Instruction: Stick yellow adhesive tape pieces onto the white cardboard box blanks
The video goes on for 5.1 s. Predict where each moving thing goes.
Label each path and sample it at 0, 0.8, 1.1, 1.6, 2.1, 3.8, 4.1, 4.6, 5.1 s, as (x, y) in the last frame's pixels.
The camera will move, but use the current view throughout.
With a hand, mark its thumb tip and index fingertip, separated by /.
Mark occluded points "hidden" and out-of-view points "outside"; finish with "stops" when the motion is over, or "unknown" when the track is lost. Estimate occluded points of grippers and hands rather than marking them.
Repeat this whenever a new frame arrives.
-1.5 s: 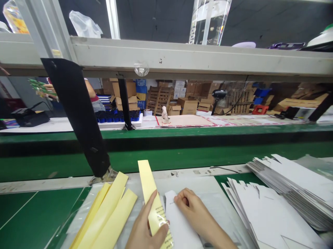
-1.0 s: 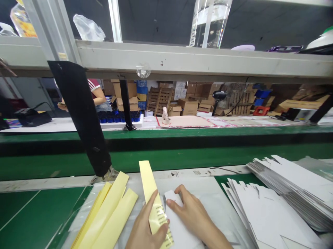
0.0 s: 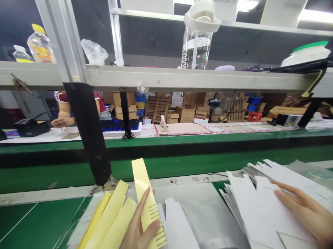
yellow sticker backing strip: (147, 204) (154, 204) (151, 205) (151, 210) (150, 210) (156, 210) (155, 209) (152, 208) (153, 212)
white cardboard box blank: (281, 217) (264, 218) (264, 218) (264, 218) (264, 218) hidden hidden hidden hidden
white cardboard box blank: (180, 228) (180, 228) (180, 228) (180, 228) (180, 228) (288, 234) (266, 220) stops
left hand: (157, 214)/(149, 190) (164, 226)/(157, 198) (161, 221)/(153, 197) (159, 220)/(152, 198) (159, 221)/(153, 198) (168, 226)/(159, 200) (166, 229)/(157, 199) (162, 225)/(154, 199) (160, 229)/(155, 201)
right hand: (274, 190)/(271, 186) (167, 209)/(168, 217) (168, 206)/(170, 215) (175, 200)/(179, 210) (176, 201)/(179, 211) (276, 195)/(278, 194) (179, 215)/(180, 220) (167, 210)/(171, 219) (175, 202)/(180, 214)

